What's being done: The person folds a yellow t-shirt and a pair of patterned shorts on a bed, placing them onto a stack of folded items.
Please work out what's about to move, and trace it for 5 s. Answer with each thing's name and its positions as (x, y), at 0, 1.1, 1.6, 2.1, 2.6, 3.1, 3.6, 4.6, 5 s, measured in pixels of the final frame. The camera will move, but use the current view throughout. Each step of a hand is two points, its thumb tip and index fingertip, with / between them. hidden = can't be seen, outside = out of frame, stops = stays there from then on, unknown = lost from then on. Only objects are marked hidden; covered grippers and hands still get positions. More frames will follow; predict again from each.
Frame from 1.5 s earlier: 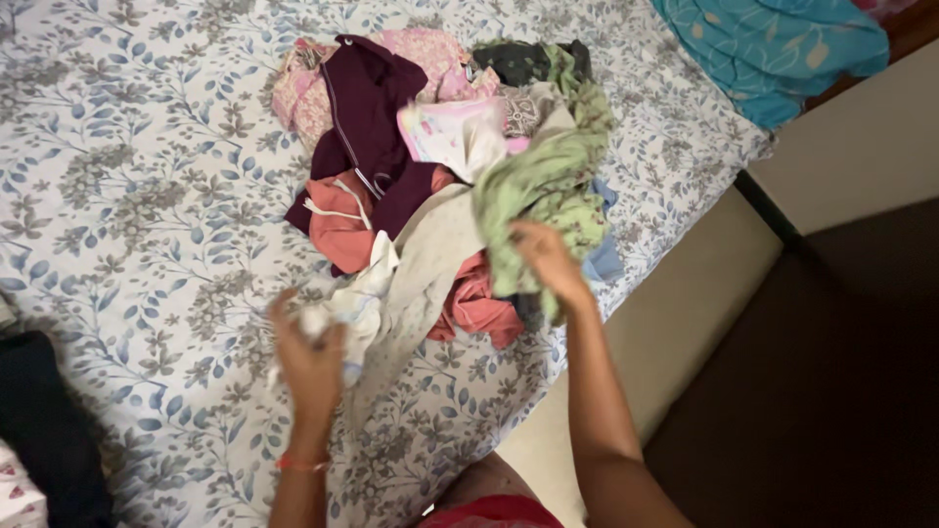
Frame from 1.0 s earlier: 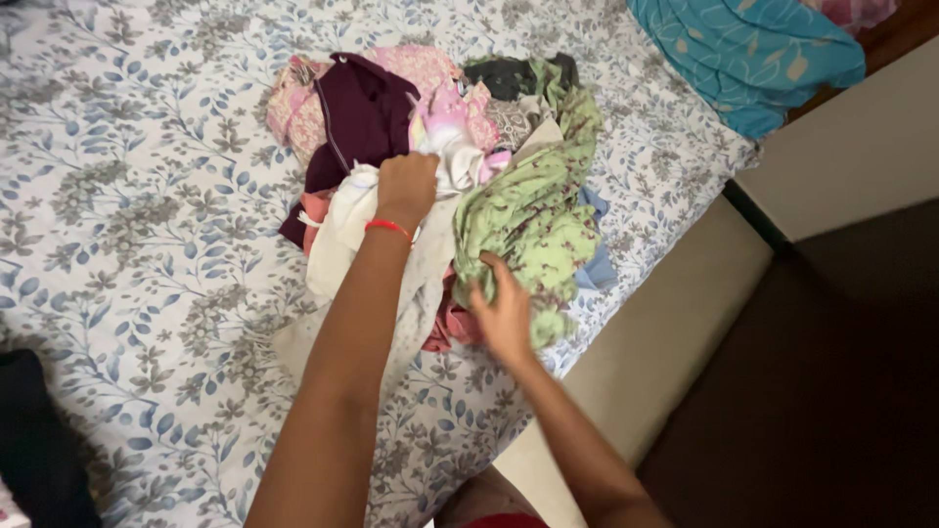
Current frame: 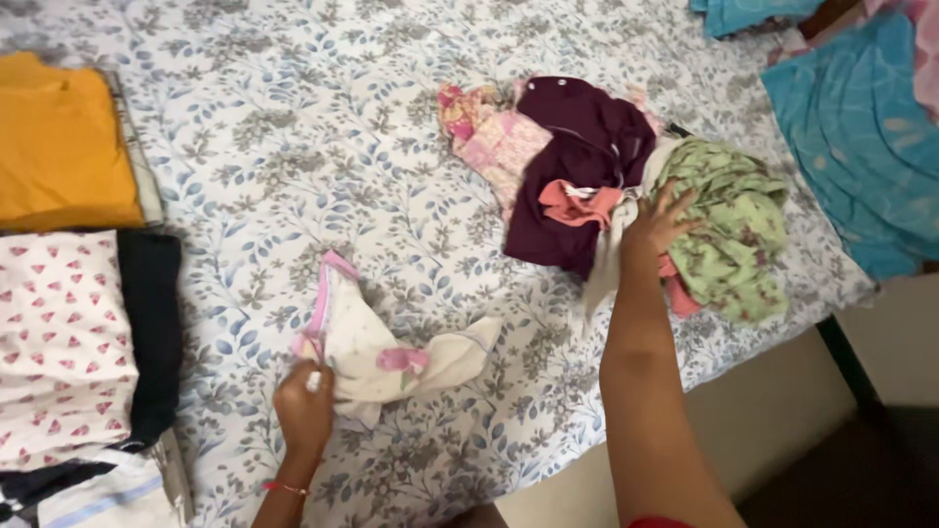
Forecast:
white handkerchief with blue stripes: (448, 359) (406, 376) (406, 376) (398, 315) (409, 359) (273, 437) (265, 410) (217, 466) (261, 418)
pink-bordered floral handkerchief: (357, 340) (346, 348) (329, 353) (257, 364) (360, 343) (371, 312) (476, 295) (500, 278) (500, 278)
light green patterned garment: (722, 227) (696, 237) stops
light grey garment: (616, 249) (587, 258) stops
left hand: (327, 366)/(322, 375) (303, 397)/(273, 379) (250, 374)/(223, 365) (205, 336)/(175, 320) (347, 367)/(315, 320) (287, 372)/(297, 334) (252, 348)/(267, 321) (250, 375)/(191, 317) (137, 305)/(146, 284)
right hand: (631, 219)/(638, 193) (360, 399)/(370, 358) (349, 309)/(354, 272) (441, 313)/(450, 282) (431, 333)/(449, 312) (393, 320)/(420, 285) (493, 286)/(502, 266) (295, 399)/(285, 365) (402, 311)/(396, 291)

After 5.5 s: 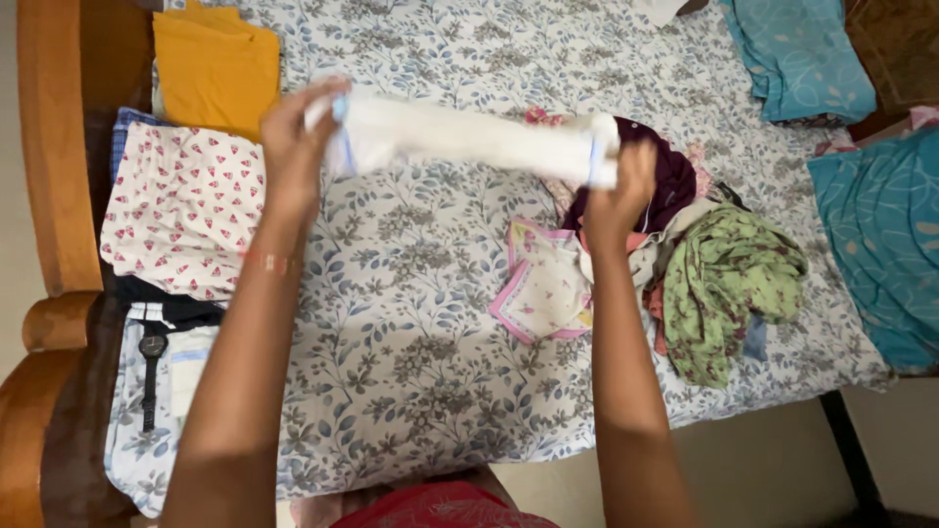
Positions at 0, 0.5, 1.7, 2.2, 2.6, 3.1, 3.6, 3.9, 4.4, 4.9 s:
white handkerchief with blue stripes: (469, 141) (419, 292) (436, 294) (438, 297) (430, 315) (428, 329) (422, 325) (413, 305) stops
left hand: (336, 121)/(342, 91) (347, 380)/(344, 352) (347, 276)/(343, 268) (346, 335)/(333, 338) (326, 364)/(314, 367) (362, 353)/(357, 337) (342, 282)/(337, 273) (324, 269)/(329, 257) (388, 312)/(377, 275) (431, 312)/(418, 276)
right hand: (602, 165)/(612, 168) (515, 353)/(510, 347) (527, 274)/(528, 273) (536, 320)/(540, 307) (535, 336)/(539, 323) (531, 302)/(534, 302) (507, 275)/(513, 279) (495, 258)/(506, 261) (507, 250)/(511, 251) (428, 300)/(434, 273)

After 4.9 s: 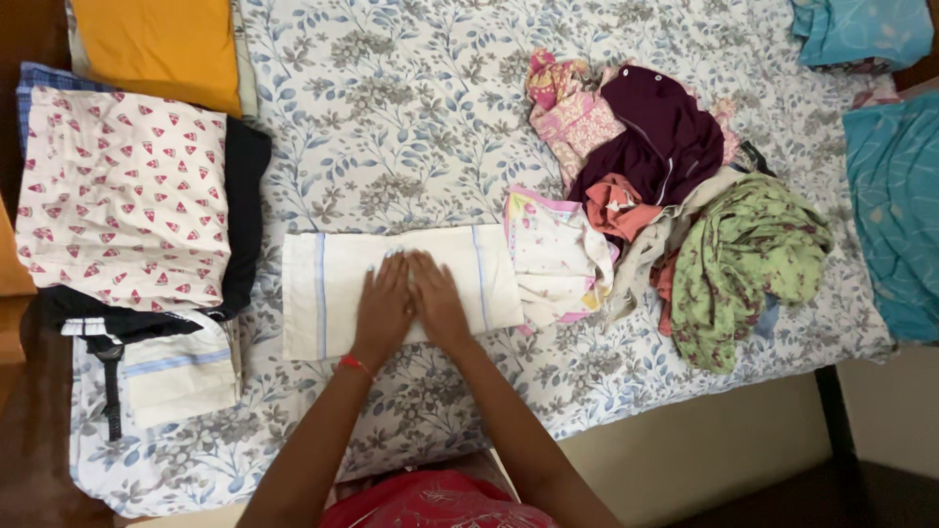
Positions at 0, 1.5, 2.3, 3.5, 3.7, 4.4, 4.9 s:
white handkerchief with blue stripes: (402, 289) (386, 291) (334, 289) (341, 291) (350, 302) (365, 288) (366, 301)
left hand: (423, 298)/(409, 256) (381, 285)/(387, 274) (289, 292)/(269, 247) (353, 369)/(355, 312) (346, 364)/(357, 323) (311, 276)/(305, 269) (374, 323)/(354, 280)
right hand: (420, 283)/(428, 252) (448, 277)/(467, 244) (345, 302)/(339, 277) (395, 353)/(379, 322) (420, 349)/(410, 336) (409, 252)/(418, 253) (374, 311)/(379, 273)

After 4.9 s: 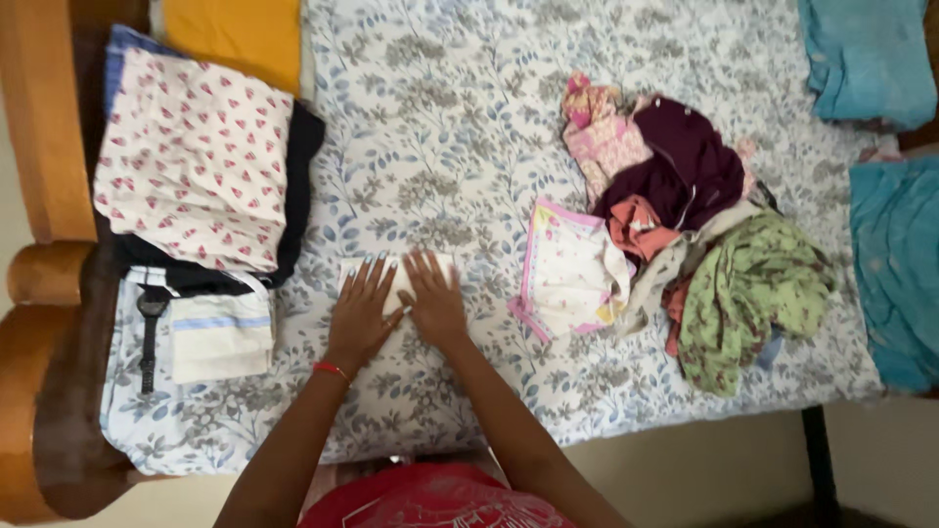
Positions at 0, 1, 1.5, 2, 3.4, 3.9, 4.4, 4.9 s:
white handkerchief with blue stripes: (398, 283) (375, 272) (375, 277) (375, 282) (305, 303) (184, 348) (175, 348) (159, 357)
left hand: (403, 305)/(388, 263) (335, 266)/(383, 265) (350, 270)/(341, 255) (356, 272)/(344, 265) (208, 326)/(184, 337) (110, 348)/(131, 330) (229, 357)/(194, 324) (228, 352)/(171, 320)
right hand: (402, 294)/(410, 259) (368, 294)/(374, 280) (348, 304)/(353, 257) (380, 324)/(376, 300) (322, 307)/(317, 284) (209, 348)/(207, 320) (225, 327)/(215, 307) (500, 294)/(519, 262)

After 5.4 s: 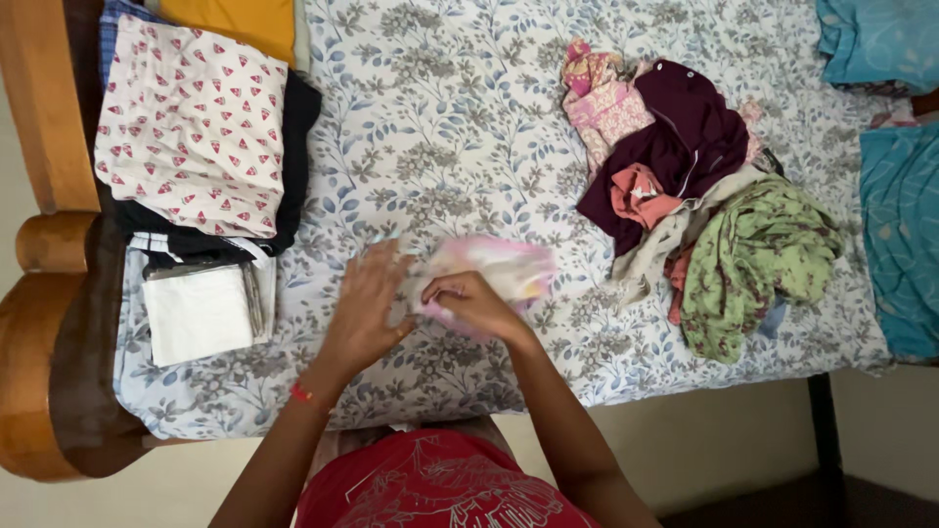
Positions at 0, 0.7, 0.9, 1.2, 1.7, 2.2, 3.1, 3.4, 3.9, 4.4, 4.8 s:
pink-bordered floral handkerchief: (487, 282) (421, 295) (439, 235) (495, 93) (444, 264) (450, 307) (444, 282) (446, 284) (442, 279) (402, 288) (400, 288)
left hand: (413, 314)/(406, 263) (424, 261)/(428, 253) (399, 148)/(405, 144) (384, 75)/(396, 62) (381, 338)/(386, 316) (390, 367)/(385, 371) (380, 271)/(366, 260) (437, 310)/(418, 268) (390, 297)/(396, 269) (363, 280)/(380, 279) (361, 277)/(349, 251)
right hand: (442, 299)/(428, 300) (447, 273)/(443, 255) (490, 179)/(487, 175) (588, 116)/(588, 106) (529, 331)/(520, 321) (555, 350)/(546, 341) (520, 244)/(525, 238) (450, 282)/(463, 248) (516, 276)/(521, 249) (369, 308)/(371, 273) (403, 300)/(412, 260)

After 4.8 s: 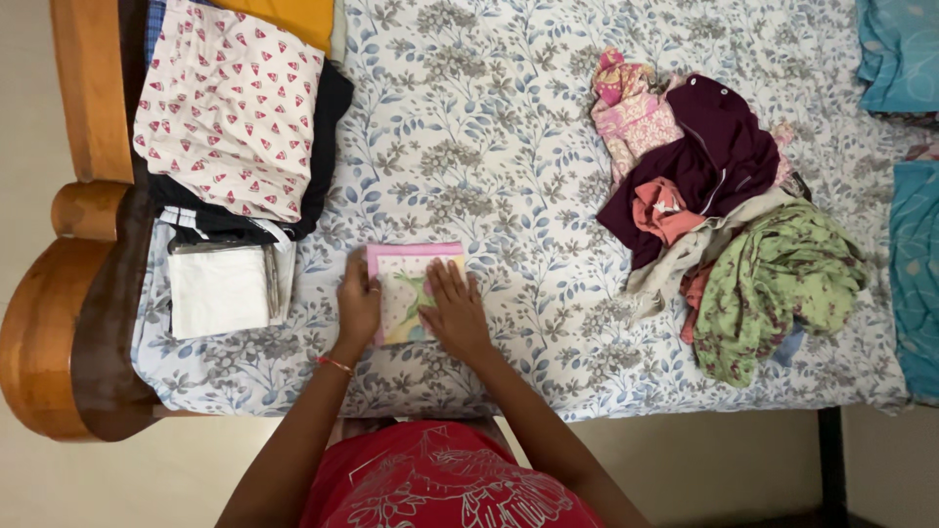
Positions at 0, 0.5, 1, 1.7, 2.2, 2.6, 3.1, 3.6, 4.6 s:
pink-bordered floral handkerchief: (417, 293) (422, 303) (415, 270) (417, 274) (421, 268) (437, 271) (417, 264) (328, 302) (264, 303)
left hand: (378, 279)/(369, 251) (401, 358)/(416, 322) (364, 263)/(367, 257) (417, 290)/(415, 258) (430, 289)/(438, 255) (435, 270)/(436, 246) (403, 279)/(401, 257) (298, 290)/(298, 279) (264, 315)/(233, 280)
right hand: (419, 306)/(432, 265) (465, 352)/(450, 336) (453, 253)/(454, 254) (420, 282)/(428, 249) (457, 261)/(455, 260) (458, 264)/(453, 260) (431, 281)/(430, 254) (350, 274)/(346, 275) (277, 296)/(281, 277)

